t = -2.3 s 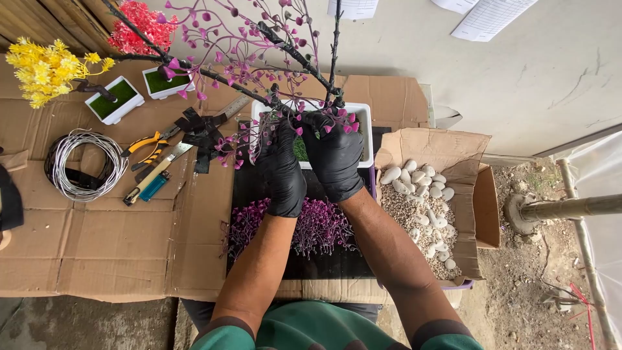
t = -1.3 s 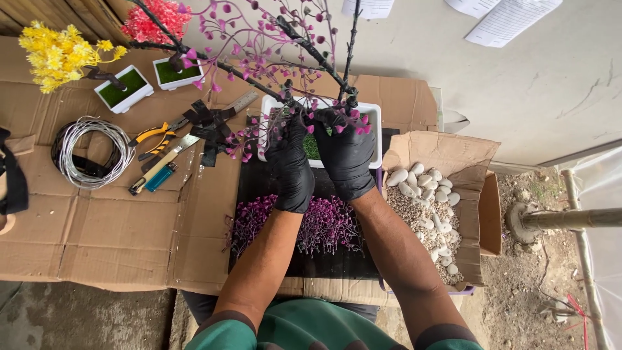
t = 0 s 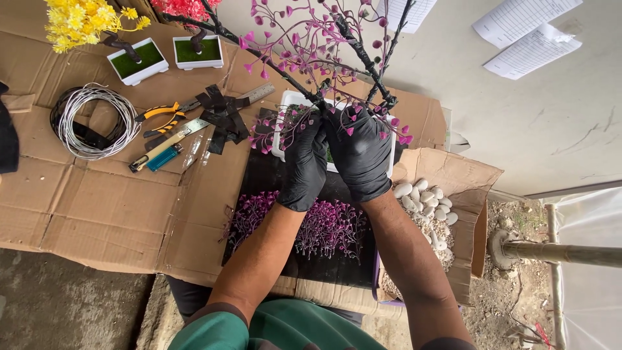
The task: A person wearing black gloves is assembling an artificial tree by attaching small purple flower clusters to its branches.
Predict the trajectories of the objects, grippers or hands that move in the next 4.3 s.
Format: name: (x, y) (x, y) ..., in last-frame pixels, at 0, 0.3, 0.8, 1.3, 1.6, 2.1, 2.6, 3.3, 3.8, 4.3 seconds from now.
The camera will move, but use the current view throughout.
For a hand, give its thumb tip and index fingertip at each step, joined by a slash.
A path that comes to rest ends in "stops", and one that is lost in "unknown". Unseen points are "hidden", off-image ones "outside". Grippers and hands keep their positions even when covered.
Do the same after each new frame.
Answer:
left hand: (315, 121)/(317, 106) (309, 125)/(302, 111) (311, 117)/(309, 108) (316, 118)/(322, 111) (319, 120)/(322, 112) (317, 127)/(319, 114) (305, 123)/(317, 109) (301, 120)/(313, 109) (310, 125)/(308, 116) (299, 186)/(299, 171)
right hand: (331, 113)/(325, 100) (325, 117)/(326, 112) (329, 134)/(333, 126) (331, 199)/(337, 205) (336, 204)/(341, 207) (338, 152)/(338, 147) (326, 114)/(324, 112) (330, 115)/(326, 113) (332, 126)/(327, 120) (342, 221)/(342, 218)

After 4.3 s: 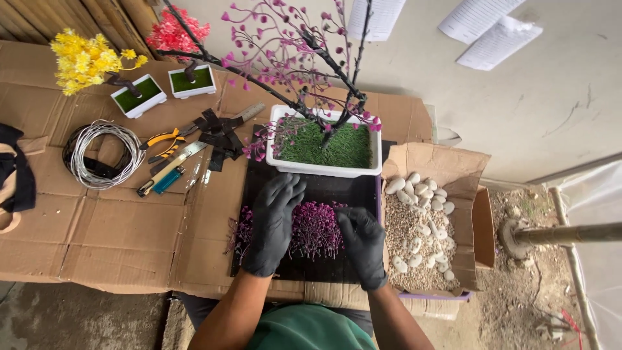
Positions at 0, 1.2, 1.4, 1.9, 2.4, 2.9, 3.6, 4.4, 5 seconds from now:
artificial tree in white planter: (327, 128) (342, 126) (344, 125) (331, 128) (330, 127) (340, 126) (346, 126) stops
left hand: (291, 186)/(290, 174) (283, 137)/(268, 131) (284, 138)/(269, 130) (272, 162)/(267, 153) (269, 144)/(265, 135) (282, 147)/(273, 140) (302, 136)/(269, 121) (310, 140)/(274, 124) (264, 201)/(267, 187)
right hand: (336, 217)/(335, 213) (378, 154)/(383, 146) (379, 152)/(384, 146) (375, 144)/(380, 143) (377, 158)/(381, 156) (383, 146)/(392, 140) (377, 158)/(388, 150) (374, 159)/(386, 151) (381, 225)/(381, 214)

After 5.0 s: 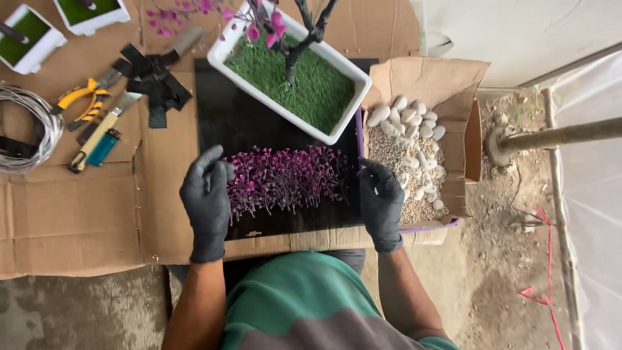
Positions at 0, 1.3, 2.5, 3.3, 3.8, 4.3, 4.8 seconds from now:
purple flower sprig: hidden hidden (323, 143) (245, 126) (177, 105) (180, 106) (23, 78)
left hand: (220, 165)/(219, 147) (326, 219)/(322, 193) (324, 172)/(320, 171) (279, 155)/(275, 147) (227, 135)/(224, 127) (225, 136)/(221, 127) (180, 111)/(168, 106)
right hand: (364, 171)/(363, 159) (337, 208)/(343, 210) (319, 180)/(319, 173) (442, 243)/(559, 280) unknown

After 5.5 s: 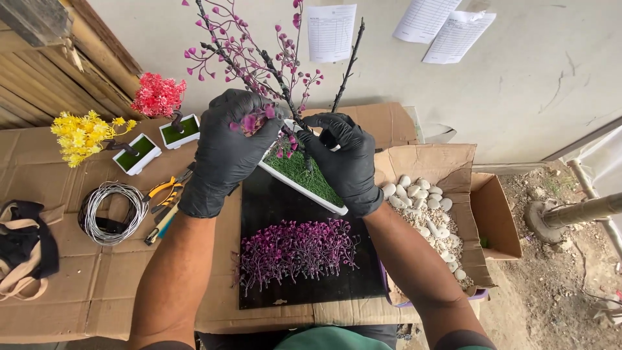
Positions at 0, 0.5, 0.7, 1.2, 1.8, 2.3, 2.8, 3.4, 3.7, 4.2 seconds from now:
purple flower sprig: (257, 121) (246, 116) (241, 114) (245, 114) (244, 116) (243, 115) (245, 115) (246, 116) (247, 118) (254, 118)
left hand: (281, 121)/(269, 108) (275, 133)/(264, 111) (281, 125)/(266, 105) (280, 132)/(267, 114) (276, 135)/(268, 116) (275, 134)/(267, 114) (281, 132)/(271, 112) stops

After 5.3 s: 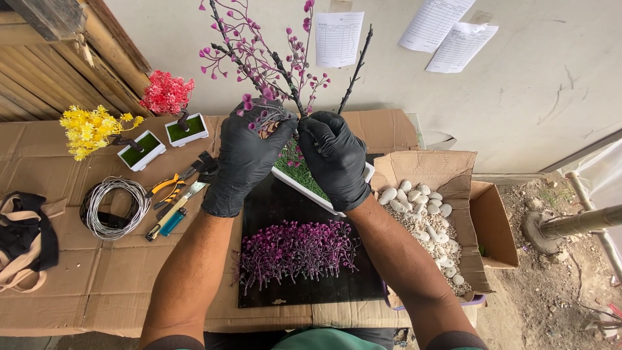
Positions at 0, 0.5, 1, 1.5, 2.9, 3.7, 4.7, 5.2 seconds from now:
purple flower sprig: (263, 109) (255, 115) (248, 118) (249, 128) (250, 127) (246, 120) (239, 125) (239, 125)
left hand: (293, 125)/(284, 105) (290, 139)/(267, 110) (227, 150)/(219, 125) (220, 214)/(218, 201) (233, 259)/(233, 247) (237, 259)/(238, 248) (237, 260)/(238, 249) (248, 260)/(248, 252)
right hand: (306, 127)/(303, 124) (303, 128)/(307, 116) (301, 124)/(300, 111) (300, 121)/(300, 121) (300, 119)/(300, 119) (300, 120)/(298, 123) (300, 129)/(302, 121) (324, 241)/(325, 229)

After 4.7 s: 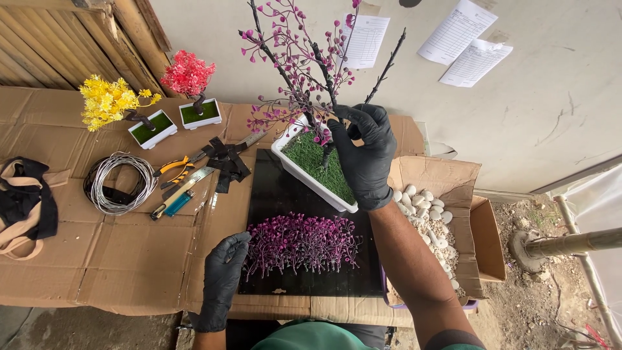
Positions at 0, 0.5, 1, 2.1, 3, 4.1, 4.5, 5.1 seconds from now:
left hand: (246, 245)/(247, 234) (256, 245)/(256, 238) (296, 274)/(295, 266) (253, 268)/(244, 255) (255, 254)/(248, 238) (297, 246)/(294, 233) (266, 253)/(258, 247) (261, 250)/(253, 251)
right hand: (333, 120)/(338, 111) (334, 234)/(336, 223) (337, 271)/(345, 261) (316, 271)/(325, 272) (350, 265)/(357, 261) (346, 272)/(350, 268) (329, 270)/(331, 263) (326, 270)/(330, 263)

